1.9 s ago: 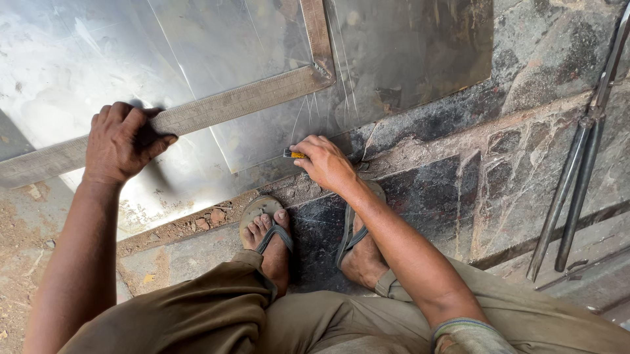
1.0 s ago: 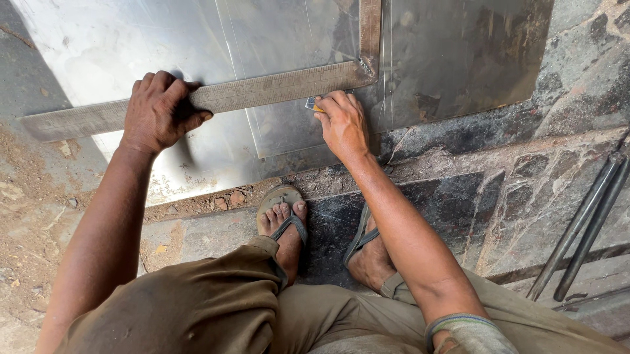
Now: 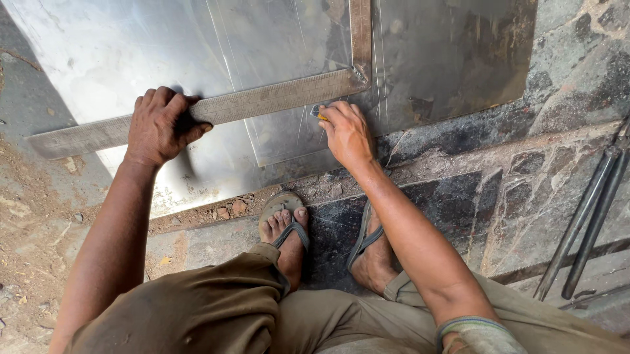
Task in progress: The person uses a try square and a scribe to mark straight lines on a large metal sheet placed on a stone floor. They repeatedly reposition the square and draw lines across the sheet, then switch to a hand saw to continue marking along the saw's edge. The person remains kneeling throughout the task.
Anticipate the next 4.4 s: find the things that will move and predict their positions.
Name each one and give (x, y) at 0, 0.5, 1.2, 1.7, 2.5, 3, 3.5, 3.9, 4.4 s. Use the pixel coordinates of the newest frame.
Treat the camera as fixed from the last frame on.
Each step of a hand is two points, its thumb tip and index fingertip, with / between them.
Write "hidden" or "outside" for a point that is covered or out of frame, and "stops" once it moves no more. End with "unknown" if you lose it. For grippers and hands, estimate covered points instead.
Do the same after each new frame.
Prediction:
L-shaped steel try square: (232, 106) (234, 103) (239, 110) (394, 87) (402, 64) (431, 112) (460, 104) (432, 72) (412, 48)
yellow utility knife scribe: (323, 116) (329, 144) (316, 160) (381, 144) (439, 172) (464, 185) (499, 189) (483, 113) (519, 106)
large scribed metal sheet: (374, 51) (374, 51) (374, 51) (374, 51) outside outside outside (264, 16) (241, 53)
left hand: (211, 130)/(194, 105) (210, 127)/(193, 99) (220, 135)/(202, 108) (366, 107)/(379, 89) (280, 120)/(274, 129) (362, 144)/(359, 144) (299, 41)/(292, 49) (229, 113)/(231, 126) (246, 55)/(239, 41)
right hand: (322, 123)/(320, 112) (326, 148)/(326, 146) (304, 177)/(311, 150) (353, 157)/(368, 139) (381, 133)/(412, 129) (444, 173)/(444, 169) (480, 179)/(476, 177) (460, 114)/(464, 108) (487, 118)/(518, 106)

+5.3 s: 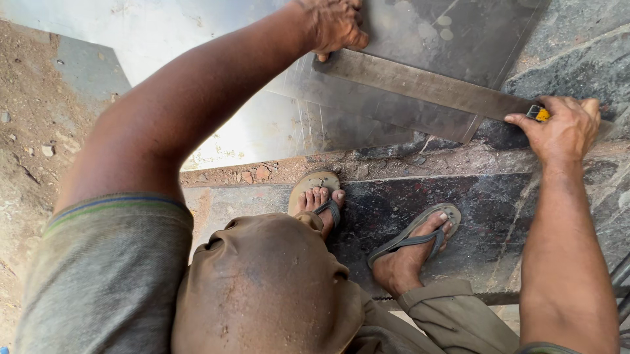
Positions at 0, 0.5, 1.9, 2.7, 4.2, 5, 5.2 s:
yellow utility knife scribe: (542, 115) (546, 108) (342, 87) hidden (485, 101) (483, 97) (488, 94)
left hand: (318, 63)/(351, 44) (326, 54)/(359, 42) (336, 43)/(356, 43) (346, 43)/(360, 45) (325, 48)/(352, 45) (345, 46)/(368, 50) (341, 42)/(370, 52)
right hand: (509, 126)/(545, 108) (513, 119)/(548, 96) (339, 94)/(344, 81) (346, 97)/(347, 94) (465, 115)/(488, 90) (464, 116)/(490, 89) (468, 111)/(495, 87)

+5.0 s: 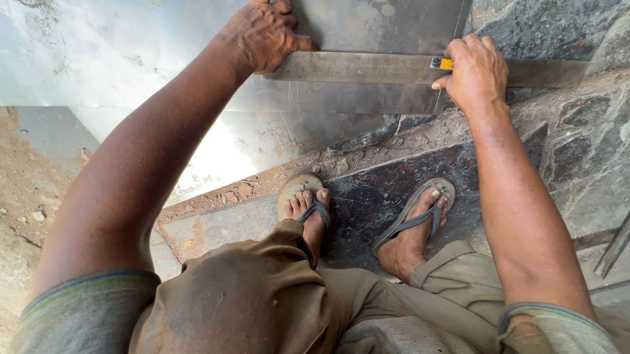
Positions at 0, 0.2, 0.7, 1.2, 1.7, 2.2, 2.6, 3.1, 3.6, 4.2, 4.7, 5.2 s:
L-shaped steel try square: (399, 69) (402, 70) (404, 68) (403, 68) (406, 65) (404, 70) (404, 70) (400, 65) (403, 70) (407, 45) outside outside
yellow utility knife scribe: (447, 64) (451, 60) (363, 94) (359, 93) (362, 90) (359, 98) (356, 96) (352, 89) (355, 97) (442, 47) outside outside
left hand: (290, 48)/(316, 46) (284, 46)/(317, 47) (275, 55)/(311, 50) (273, 61)/(310, 52) (272, 58)/(311, 49) (276, 54)/(310, 50) (277, 54)/(311, 49) (275, 59)/(311, 49) (275, 62)/(311, 54) (278, 10)/(290, 14) outside outside
right hand: (432, 87)/(452, 54) (434, 82)/(455, 51) (360, 102)/(367, 91) (361, 101)/(365, 97) (362, 96)/(365, 86) (356, 104)/(361, 91) (353, 102)/(358, 90) (352, 108)/(357, 102) (353, 111)/(357, 101) (426, 59)/(457, 26) outside outside

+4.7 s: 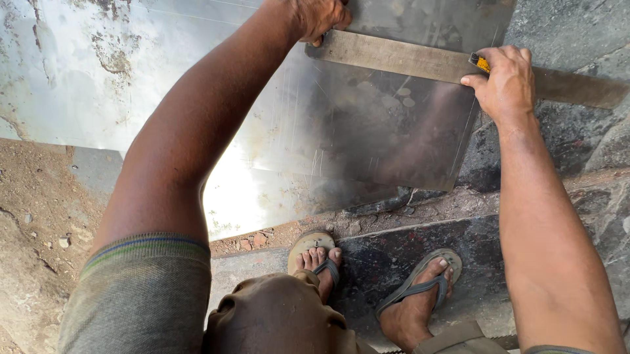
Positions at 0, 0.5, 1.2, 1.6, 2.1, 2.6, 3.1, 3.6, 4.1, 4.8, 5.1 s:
yellow utility knife scribe: (482, 64) (484, 61) (335, 77) (330, 78) (334, 73) (343, 73) (345, 75) (358, 132) (402, 85) (403, 84) (394, 106)
left hand: (315, 45)/(336, 24) (317, 47)/(335, 30) (320, 39)/(342, 27) (319, 30)/(343, 15) (323, 36)/(345, 24) (327, 31)/(346, 23) (326, 32)/(343, 24) (322, 30)/(342, 28) (318, 34)/(341, 27) stops
right hand: (466, 82)/(480, 58) (465, 81)/(483, 56) (331, 86)/(337, 70) (333, 98)/(334, 91) (334, 80)/(335, 70) (341, 82)/(343, 67) (344, 85)/(346, 72) (353, 144)/(355, 133) (398, 92)/(403, 80) (400, 89)/(403, 79) (390, 119)/(391, 109)

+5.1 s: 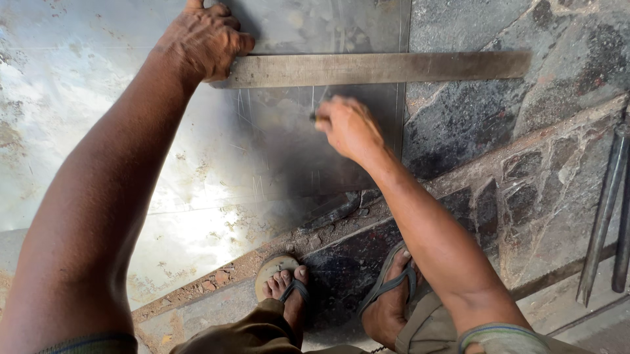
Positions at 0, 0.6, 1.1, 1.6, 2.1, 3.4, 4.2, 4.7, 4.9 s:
L-shaped steel try square: (354, 69) (354, 68) (352, 71) (352, 70) (454, 183) (484, 248) (458, 266) (461, 233) (461, 231)
yellow utility knife scribe: (319, 117) (309, 120) (311, 97) (391, 59) hidden (491, 152) (281, 242) (466, 220) (467, 220)
large scribed metal sheet: (172, 87) (172, 87) (172, 87) (172, 87) (169, 87) (197, 70) (260, 85) (251, 85) (250, 85)
left hand: (225, 61)/(246, 52) (226, 63)/(245, 51) (226, 61)/(243, 51) (225, 57)/(242, 44) (222, 228)/(204, 215) (200, 213)/(206, 217) (170, 236)/(180, 232) (190, 236)/(189, 235) (190, 235)/(189, 234)
right hand: (318, 130)/(317, 120) (311, 127)/(313, 125) (312, 109)/(318, 104) (374, 84)/(394, 48) (458, 228)/(488, 206) (449, 157)/(446, 142) (258, 247)/(262, 255) (443, 227)/(472, 227) (443, 228)/(474, 222)

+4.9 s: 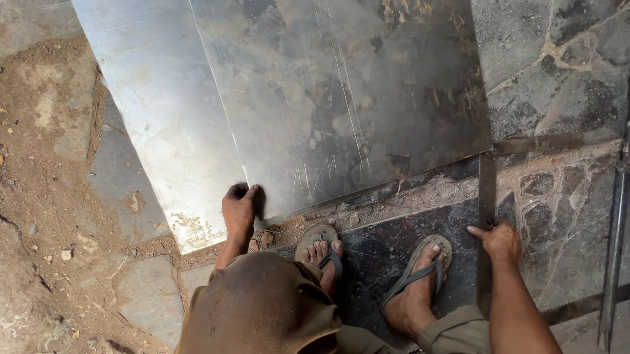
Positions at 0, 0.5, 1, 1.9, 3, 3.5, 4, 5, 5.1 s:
L-shaped steel try square: (486, 226) (525, 241) (564, 109) (218, 83) (232, 75) (228, 75) (221, 78) (211, 82) (199, 82)
yellow utility knife scribe: (489, 225) hidden hidden (329, 96) (330, 95) (328, 94) (329, 94) (285, 63) (240, 67)
large scribed metal sheet: (340, 64) (334, 41) (305, 64) (281, 18) stops
left hand: (256, 184)/(252, 187) (261, 182)/(250, 186) (212, 198)/(198, 200) (218, 108)/(190, 101) (221, 108)/(192, 101) (220, 109)/(192, 100) (221, 109)/(192, 101) stops
right hand: (467, 230)/(496, 229) (512, 233)/(535, 234) (546, 121)/(591, 103) (321, 111)/(319, 81) (321, 103)/(320, 77) (319, 102)/(318, 77) (320, 104)/(319, 79) (282, 67)/(280, 63) (244, 72)/(237, 63)

